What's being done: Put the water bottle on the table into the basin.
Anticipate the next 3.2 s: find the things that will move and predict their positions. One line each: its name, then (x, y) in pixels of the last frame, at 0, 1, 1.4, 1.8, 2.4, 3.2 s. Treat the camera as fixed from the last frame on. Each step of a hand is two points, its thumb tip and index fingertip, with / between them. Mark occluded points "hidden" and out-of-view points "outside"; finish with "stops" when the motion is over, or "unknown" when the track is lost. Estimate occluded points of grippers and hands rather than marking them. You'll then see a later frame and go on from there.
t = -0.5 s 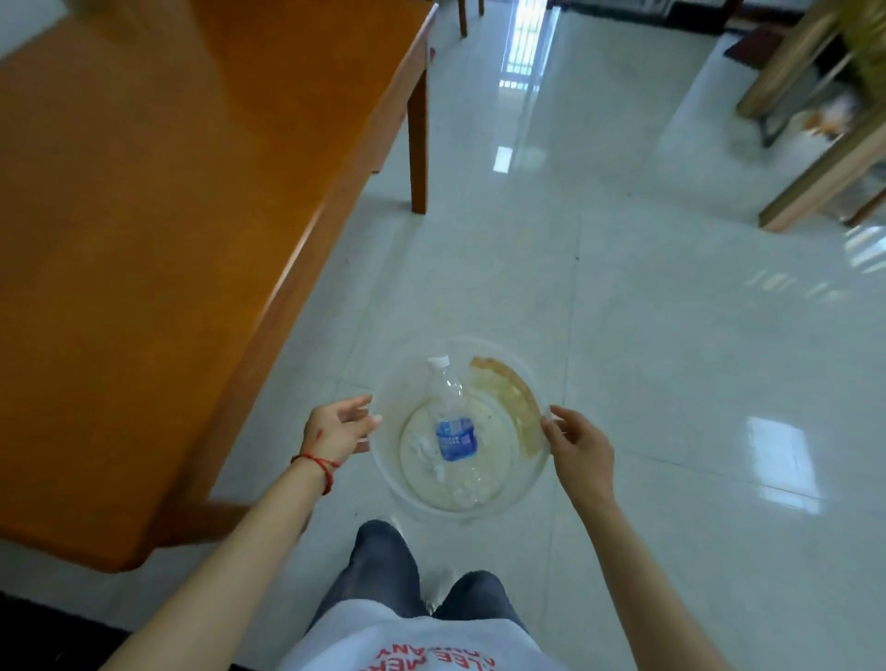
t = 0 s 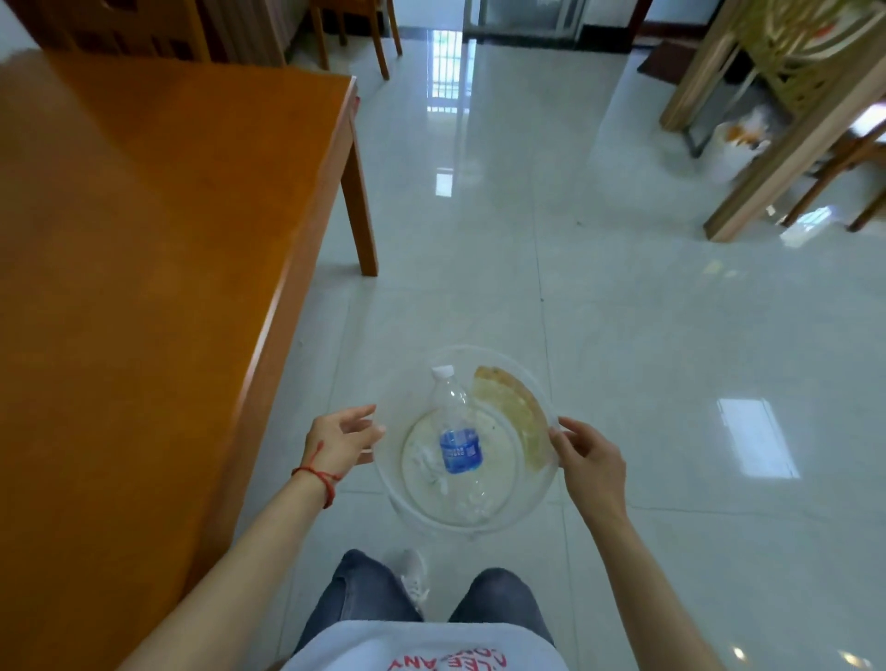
translucent plastic basin with water bottle: (464, 440) (462, 188) (436, 158) (424, 189) (409, 252) (403, 261)
left hand: (383, 427)/(371, 406) (412, 181)/(402, 179) (394, 155)/(385, 156) (387, 192)/(380, 192) (380, 257)/(373, 258) (379, 267)/(371, 270)
right hand: (551, 429)/(553, 418) (515, 171)/(515, 172) (481, 145)/(482, 146) (460, 177)/(461, 177) (435, 241)/(436, 241) (430, 254)/(433, 254)

